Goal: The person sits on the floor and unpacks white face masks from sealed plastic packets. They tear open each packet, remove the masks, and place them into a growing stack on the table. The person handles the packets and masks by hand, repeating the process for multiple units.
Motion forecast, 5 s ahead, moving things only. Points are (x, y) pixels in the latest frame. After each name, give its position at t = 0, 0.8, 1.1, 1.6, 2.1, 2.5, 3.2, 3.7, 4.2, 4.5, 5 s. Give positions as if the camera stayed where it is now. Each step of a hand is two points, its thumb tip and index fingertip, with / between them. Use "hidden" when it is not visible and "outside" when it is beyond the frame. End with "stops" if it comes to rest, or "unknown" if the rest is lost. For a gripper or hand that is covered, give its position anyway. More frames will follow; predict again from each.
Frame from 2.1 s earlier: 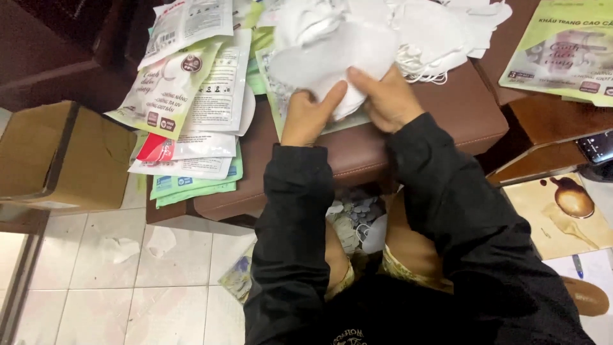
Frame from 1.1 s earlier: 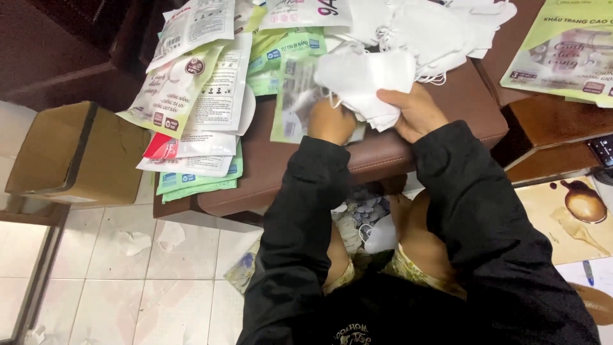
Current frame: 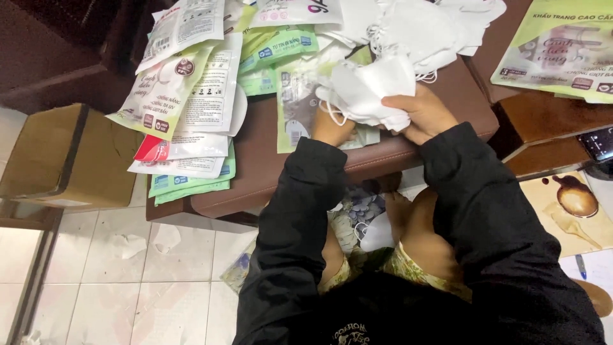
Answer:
stack of white face masks: (372, 89) (387, 93) (389, 95) (384, 114) (387, 112) (364, 104) (322, 98) (338, 150) (335, 112) (363, 64) (284, 3)
light green plastic mask packet: (311, 101) (313, 95) (315, 97) (318, 95) (331, 92) (333, 98) (339, 98) (337, 133) (322, 98) (358, 58) (276, 5)
left hand: (356, 111)/(350, 110) (338, 98)/(337, 107) (345, 104)/(342, 112) (344, 103)/(339, 114) (358, 108)/(356, 112) (358, 106)/(356, 114) (376, 107)/(365, 110) (321, 92)/(319, 98) (277, 72)/(283, 88) (284, 82)/(258, 73) (261, 87)/(231, 78)
right hand: (375, 97)/(375, 84) (378, 130)/(344, 106) (377, 120)/(348, 108) (401, 96)/(447, 56) (381, 99)/(401, 73) (363, 98)/(383, 72) (351, 104)/(356, 87) (365, 90)/(360, 86) (376, 68)/(372, 68) (370, 67)/(392, 53) outside

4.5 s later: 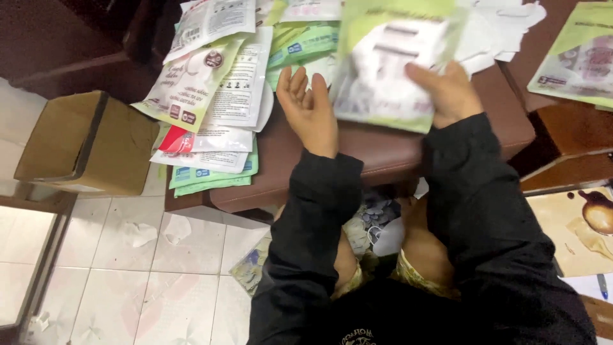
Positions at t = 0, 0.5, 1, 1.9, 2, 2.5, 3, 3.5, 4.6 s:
stack of white face masks: (395, 65) outside hidden hidden hidden hidden hidden hidden hidden
light green plastic mask packet: (397, 59) (312, 1) (306, 10) stops
white face mask: hidden hidden hidden (407, 71) (386, 84) (371, 85) hidden hidden hidden
white face mask: hidden hidden hidden hidden hidden (457, 27) (372, 78) (368, 88) hidden
white face mask: hidden hidden hidden hidden hidden hidden hidden (445, 24) (366, 95)
left hand: (314, 79)/(287, 69) (291, 83)/(261, 72) (327, 79)/(306, 63) (380, 65)/(366, 45) (382, 72)/(373, 51) (348, 80)/(337, 49) (342, 63)/(350, 61) (343, 82)/(349, 63) (341, 87)/(352, 80)
right hand: (403, 69)/(425, 56) outside unknown

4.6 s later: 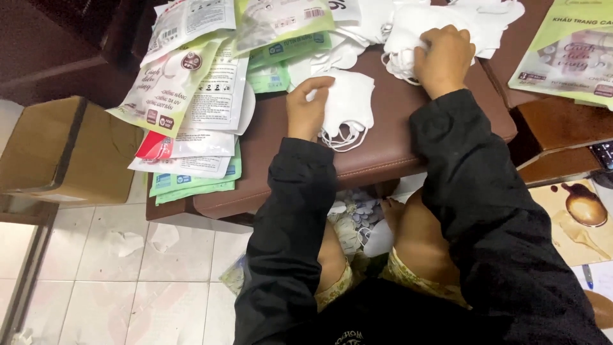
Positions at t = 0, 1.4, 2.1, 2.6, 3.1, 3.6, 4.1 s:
white face mask: (417, 29) (349, 95) hidden hidden hidden hidden hidden
white face mask: hidden (417, 23) (348, 85) (348, 85) hidden hidden hidden
white face mask: hidden hidden (418, 32) (381, 28) (346, 83) (346, 83) hidden
white face mask: hidden hidden hidden hidden (417, 33) (405, 23) (348, 88)
left hand: (322, 91)/(333, 83) (316, 86)/(327, 82) (323, 88)/(326, 71) (312, 66)/(323, 72) (317, 86)/(296, 55) (319, 87)/(325, 76) (317, 88)/(323, 78)
right hand: (420, 48)/(422, 37) (416, 43)/(415, 40) (417, 55)/(423, 42) (393, 51)/(388, 52) (415, 55)/(421, 39) (427, 40)/(430, 36) (421, 59)/(440, 37)

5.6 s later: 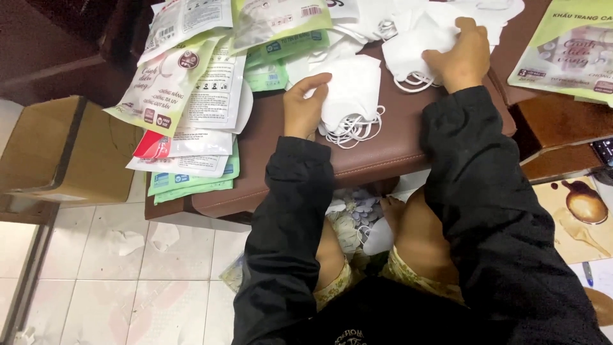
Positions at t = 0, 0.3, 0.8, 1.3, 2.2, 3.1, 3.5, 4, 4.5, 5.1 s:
white face mask: (417, 50) (411, 43) (348, 89) (346, 85) hidden hidden hidden hidden hidden hidden
white face mask: hidden hidden hidden (422, 35) (355, 87) hidden hidden hidden hidden hidden
white face mask: hidden hidden hidden hidden (432, 36) (356, 72) (361, 70) (361, 77) hidden hidden
white face mask: hidden hidden hidden hidden hidden hidden hidden (435, 37) (401, 36) (341, 108)
left hand: (323, 86)/(330, 77) (320, 86)/(327, 77) (327, 81)/(328, 78) (318, 85)/(325, 77) (322, 84)/(304, 49) (326, 78)/(293, 48) (343, 86)/(337, 70) (341, 92)/(338, 80) (325, 67)/(339, 79) (321, 77)/(322, 70)
right hand: (427, 52)/(456, 21) (450, 16)/(445, 15) (378, 52)/(380, 49) (451, 38)/(453, 33) (440, 46)/(472, 26) (361, 74)/(380, 44) (362, 66)/(378, 37) (450, 37)/(494, 16) (450, 12)/outside (426, 24)/(418, 29)

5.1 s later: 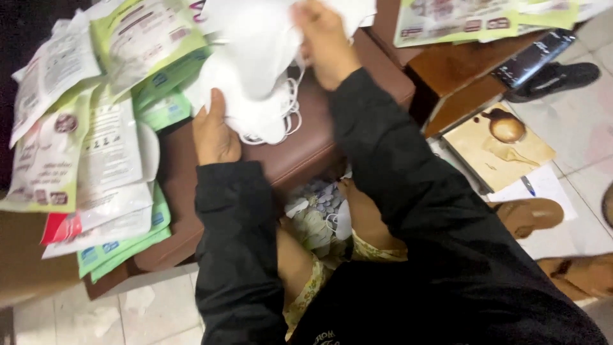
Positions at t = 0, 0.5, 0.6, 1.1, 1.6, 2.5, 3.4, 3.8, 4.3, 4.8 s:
white face mask: (257, 43) (244, 91) (244, 91) (238, 87) hidden hidden hidden hidden hidden hidden
white face mask: hidden hidden hidden (317, 21) (238, 67) (226, 91) hidden hidden hidden hidden
white face mask: hidden hidden hidden hidden hidden (311, 16) (221, 84) (225, 91) hidden hidden
white face mask: hidden hidden hidden hidden hidden hidden (285, 63) (263, 38) (225, 87) (226, 91)
white face mask: hidden hidden hidden hidden hidden hidden hidden hidden (289, 80) (265, 38)
left hand: (216, 90)/(219, 82) (230, 90)/(225, 81) (230, 91)/(225, 82) (228, 90)/(218, 87) (198, 84)/(207, 77) (211, 98)/(188, 79) (207, 96)/(202, 83) (191, 85)/(204, 84) (208, 98)/(167, 75) (187, 88)/(204, 86)
right hand: (292, 11)/(289, 16) (266, 49)/(272, 55) (295, 22)/(298, 11) (356, 5)/(357, 9) (267, 40)/(270, 40) outside (290, 51)/(297, 41) (285, 15)/(293, 15) (284, 66)/(295, 46) (286, 17)/(287, 10)

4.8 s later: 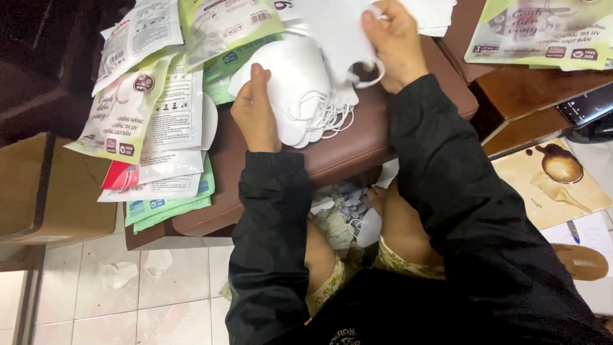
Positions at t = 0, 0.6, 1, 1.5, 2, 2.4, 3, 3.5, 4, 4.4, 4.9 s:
white face mask: (337, 34) (295, 78) (294, 84) hidden hidden hidden hidden hidden hidden hidden hidden
white face mask: hidden (346, 80) (346, 33) (298, 82) (286, 85) (286, 85) (286, 85) hidden hidden hidden hidden
white face mask: hidden hidden hidden hidden (351, 57) (359, 43) (381, 29) (310, 75) (301, 84) hidden hidden
white face mask: hidden hidden hidden hidden hidden hidden hidden hidden (349, 31) (303, 76) (297, 80)
left hand: (259, 69)/(271, 71) (270, 84)/(249, 60) (259, 72)/(273, 79) (270, 83)/(265, 71) (257, 86)/(258, 77) (260, 92)/(264, 79) (262, 90)/(268, 80) (268, 75)/(279, 77) (264, 78)/(276, 93) (284, 86)/(269, 73) (273, 88)/(273, 79)
right hand: (363, 16)/(365, 10) (347, 57)/(350, 56) (382, 2)/outside (333, 50)/(341, 43) (367, 42)/(372, 30) (386, 6)/outside outside (336, 34)/(339, 31) (381, 4)/outside (336, 35)/(332, 24) (385, 39)/(387, 27)

